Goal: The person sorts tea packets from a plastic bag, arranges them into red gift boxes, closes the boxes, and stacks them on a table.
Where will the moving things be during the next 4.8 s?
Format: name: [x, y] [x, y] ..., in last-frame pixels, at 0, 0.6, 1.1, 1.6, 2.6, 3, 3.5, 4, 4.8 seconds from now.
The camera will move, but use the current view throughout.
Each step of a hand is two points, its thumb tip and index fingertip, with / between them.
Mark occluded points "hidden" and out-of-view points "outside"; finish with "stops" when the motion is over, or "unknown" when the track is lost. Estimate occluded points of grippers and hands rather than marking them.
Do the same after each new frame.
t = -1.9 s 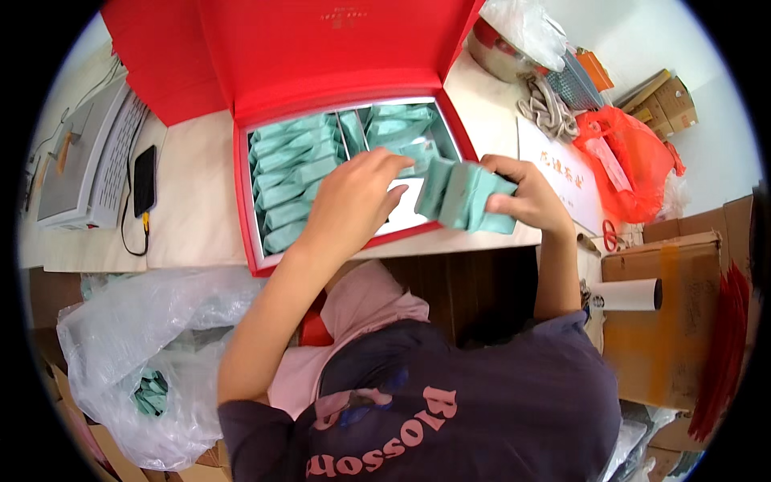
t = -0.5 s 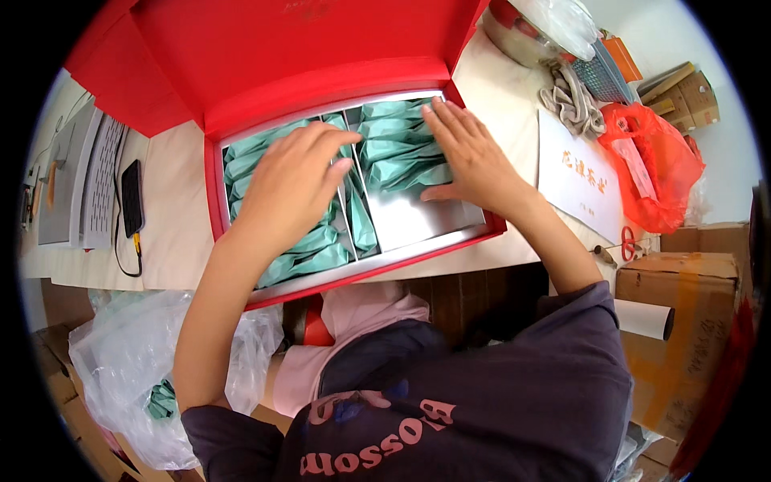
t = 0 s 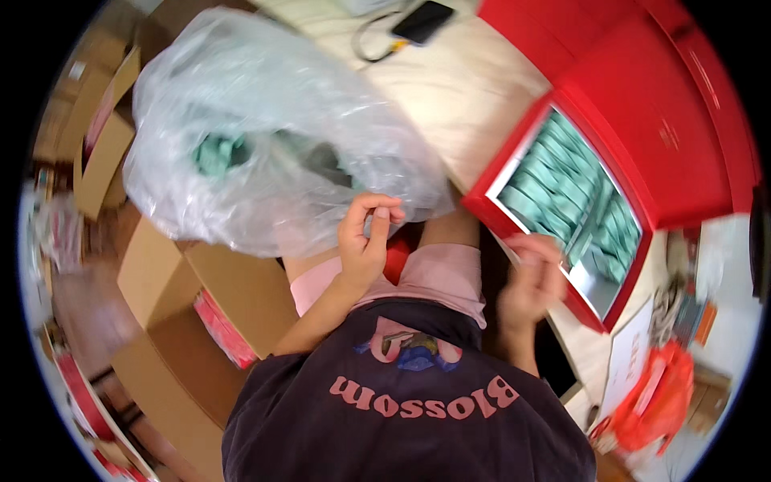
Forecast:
mint-green tea packet: hidden hidden [315, 189] [313, 228] [330, 246] [316, 233] [314, 233] [296, 238] [289, 230]
mint-green tea packet: hidden hidden hidden hidden hidden hidden [342, 151] [320, 196] [295, 233]
left hand: [380, 209]/[391, 203] [309, 225]/[305, 210] [296, 220]/[304, 209] [285, 210]/[325, 217] [345, 254]/[348, 228] [341, 238]/[315, 202] [331, 236]/[313, 209] [288, 218]/[301, 210] [287, 203]/[294, 212]
right hand: [526, 248]/[518, 242] [377, 152]/[372, 122] [319, 201]/[329, 190] [300, 221]/[291, 183] [326, 229]/[315, 204] [316, 233]/[311, 210] [352, 160]/[341, 140] [328, 207]/[311, 198] [331, 260]/[322, 257]

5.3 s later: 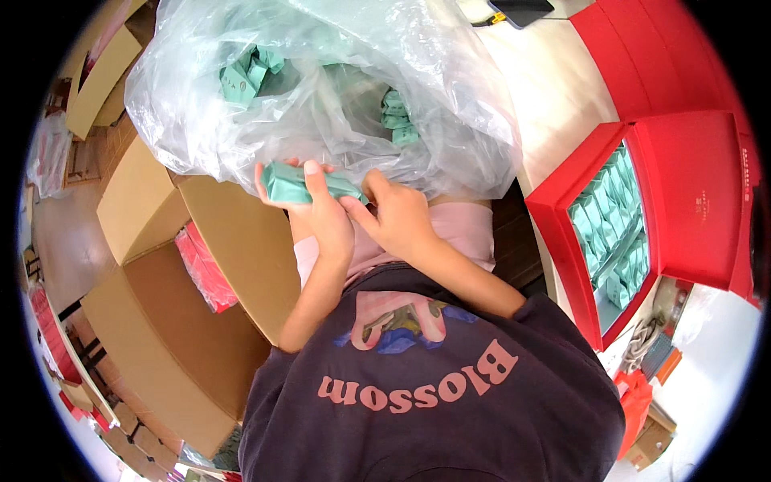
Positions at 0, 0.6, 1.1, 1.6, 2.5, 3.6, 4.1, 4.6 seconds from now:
mint-green tea packet: [301, 190] [299, 186] [298, 183] [298, 189] hidden [359, 193] [368, 256] [351, 193]
mint-green tea packet: [311, 181] [327, 171] [303, 172] [303, 179] [330, 203] [369, 198] [369, 244] [361, 196]
mint-green tea packet: hidden hidden hidden hidden [407, 93] [384, 188] [372, 205] [378, 189]
left hand: [314, 163]/[263, 163] [291, 167]/[300, 134] [255, 173]/[295, 162] [254, 182]/[298, 167] [323, 181]/[344, 172] [369, 181]/[375, 158] [348, 215]/[398, 200] [393, 206]/[343, 146]
right hand: [358, 194]/[371, 197] [349, 181]/[356, 154] [358, 210]/[364, 204] [338, 203]/[348, 180] [420, 106]/[413, 89] [386, 131]/[377, 134] [385, 159]/[378, 151] [375, 196]/[370, 146]

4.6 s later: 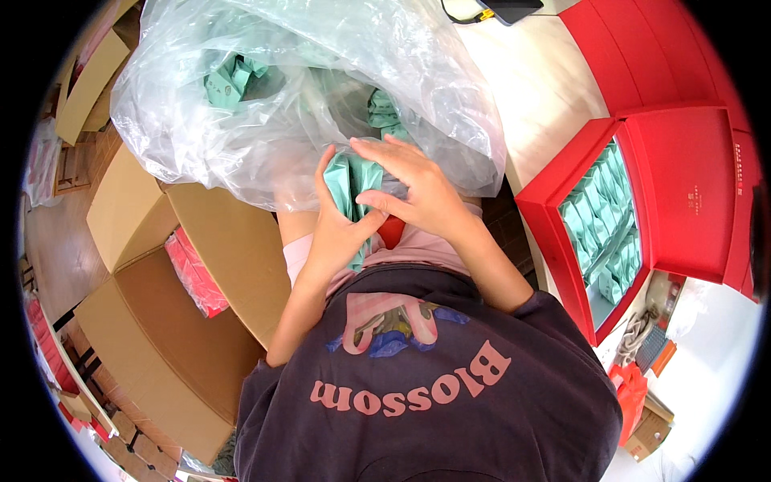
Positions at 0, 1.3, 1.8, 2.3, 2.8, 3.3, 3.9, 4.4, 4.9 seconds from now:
mint-green tea packet: [339, 195] [350, 265] [362, 237] [352, 203] [338, 216] [332, 231] [342, 234] [332, 213] [313, 204]
mint-green tea packet: [349, 198] [354, 253] [365, 231] [360, 203] [346, 215] [338, 229] [346, 231] [335, 209] [315, 201]
mint-green tea packet: [366, 190] [362, 211] [366, 222] [370, 200] [355, 214] [344, 228] [350, 227] [338, 205] [317, 197]
mint-green tea packet: hidden hidden hidden hidden [383, 106] [386, 105] [351, 203] [331, 183] [317, 185]
left hand: [381, 207]/[330, 148] [338, 187]/[386, 199] [360, 200]/[390, 196] [387, 212]/[360, 166] [369, 206]/[327, 176] [334, 208]/[340, 205] [340, 173]/[359, 182] [324, 165]/[327, 169] [301, 170]/[282, 166]
right hand: [363, 198]/[357, 148] [367, 185]/[356, 140] [383, 167]/[369, 129] [384, 164]/[371, 159] [380, 133]/[381, 115] [385, 115]/[390, 102] [360, 189]/[351, 175] [356, 210]/[365, 191] [355, 213]/[366, 201]

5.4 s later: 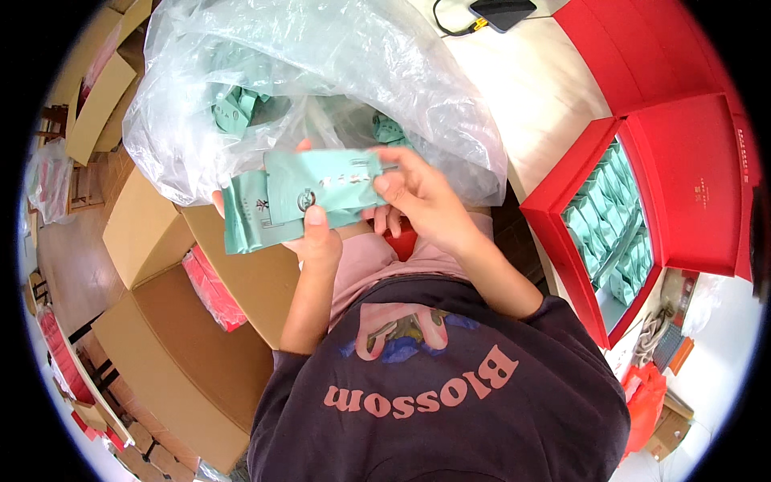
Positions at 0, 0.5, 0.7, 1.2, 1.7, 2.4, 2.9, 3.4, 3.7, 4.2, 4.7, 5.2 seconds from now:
mint-green tea packet: [259, 217] [323, 221] [306, 216] [307, 221] [304, 208] [288, 241] [305, 281] [337, 278] [345, 273] [352, 267] [330, 224] [344, 220]
mint-green tea packet: [267, 210] [325, 214] [310, 211] [310, 216] [309, 205] [294, 240] [321, 280] [348, 278] [354, 271] [361, 266] [333, 219] [347, 215]
mint-green tea packet: [277, 202] [327, 207] [313, 207] [314, 212] [312, 204] [299, 239] [341, 286] [361, 280] [365, 272] [371, 266] [337, 213] [349, 210]
mint-green tea packet: [323, 183] [334, 178] [324, 205] [325, 212] [326, 223] [335, 224] [368, 238] [382, 259] [383, 255] [394, 255] [352, 203] [355, 205]
left hand: [309, 200]/[218, 187] [291, 206]/[297, 168] [312, 205]/[273, 162] [303, 207]/[271, 168] [277, 190]/[298, 150] [314, 239]/[246, 175] [266, 252]/[337, 245] [380, 319]/[403, 326] [383, 291]/[424, 328] [391, 289]/[430, 319] [347, 198]/[324, 170] [342, 176]/[344, 172]
right hand: [380, 183]/[370, 160] [384, 188]/[390, 173] [372, 213]/[374, 200] [361, 213]/[363, 186] [352, 247]/[346, 222] [386, 216]/[389, 211] [394, 208]/[394, 207] [400, 221]/[386, 194] [381, 241]/[373, 217] [390, 210]/[383, 219] [379, 203]/[370, 175] [389, 198]/[395, 202]

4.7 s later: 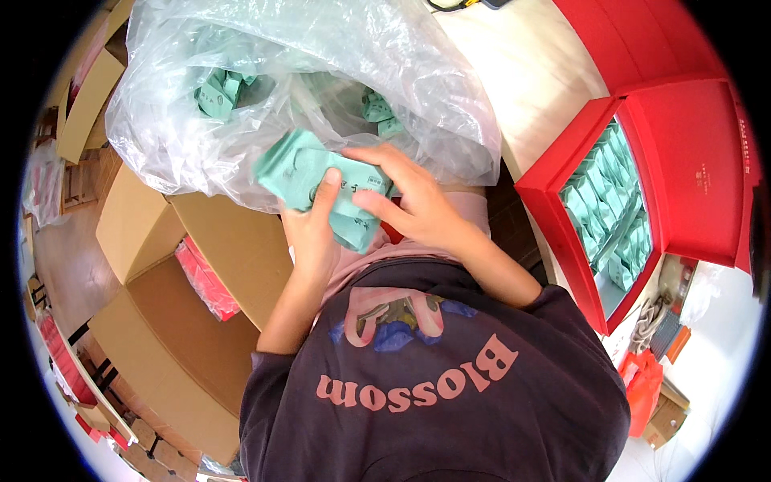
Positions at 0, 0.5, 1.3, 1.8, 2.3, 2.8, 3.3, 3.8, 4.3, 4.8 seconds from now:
mint-green tea packet: [316, 205] [332, 201] [281, 222] [306, 196] [509, 242] [628, 280] [625, 270] stops
mint-green tea packet: [319, 199] [335, 196] [287, 216] [308, 191] [497, 237] [617, 278] [616, 273] hidden hidden hidden
mint-green tea packet: [323, 193] [337, 191] [293, 209] [309, 188] [498, 238] [611, 283] [611, 280] hidden hidden hidden
mint-green tea packet: [337, 181] [342, 184] [308, 202] [315, 187] [526, 257] [622, 301] [617, 295] stops
left hand: [333, 176]/[309, 149] [328, 155]/[332, 151] [297, 190]/[286, 175] [252, 172]/[298, 148] [505, 288]/[514, 161] [602, 282]/[614, 266] [577, 274]/[586, 274] [388, 190]/[387, 169] [365, 190]/[371, 177] [352, 181]/[357, 170]
right hand: [365, 180]/[357, 152] [378, 177]/[385, 182] [349, 203]/[368, 211] [390, 172]/[380, 173] [506, 259]/[496, 228] [610, 301]/[627, 300] [603, 281]/[628, 258] [397, 154]/[386, 140] [407, 127]/[395, 94] [399, 117]/[393, 94]

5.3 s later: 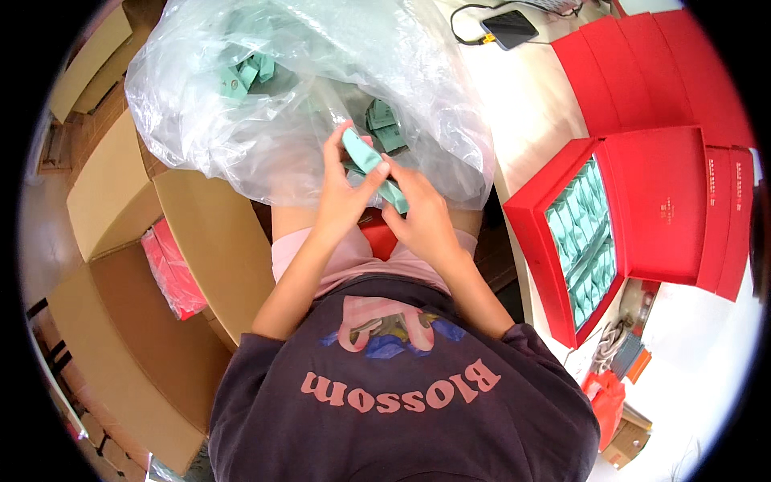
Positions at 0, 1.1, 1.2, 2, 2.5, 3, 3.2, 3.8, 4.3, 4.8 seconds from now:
mint-green tea packet: [375, 170] [381, 186] [398, 184] [403, 201] [384, 194] [379, 209] [385, 221] [380, 215] [377, 218] [356, 184]
left hand: [382, 164]/[343, 125] [408, 203]/[374, 143] [412, 209]/[383, 145] [401, 219]/[405, 160] [388, 183]/[375, 144] [368, 161]/[389, 177] [377, 166]/[394, 183] [360, 159]/[389, 171] [350, 166]/[384, 173] [332, 149]/[355, 154]
right hand: [389, 204]/[386, 162] [409, 192]/[421, 161] [407, 192]/[419, 159] [423, 191]/[431, 186] [406, 198]/[408, 171] [400, 207]/[421, 158] [398, 209]/[409, 158] [402, 204]/[412, 199] [397, 209]/[401, 214] [392, 216]/[401, 212]

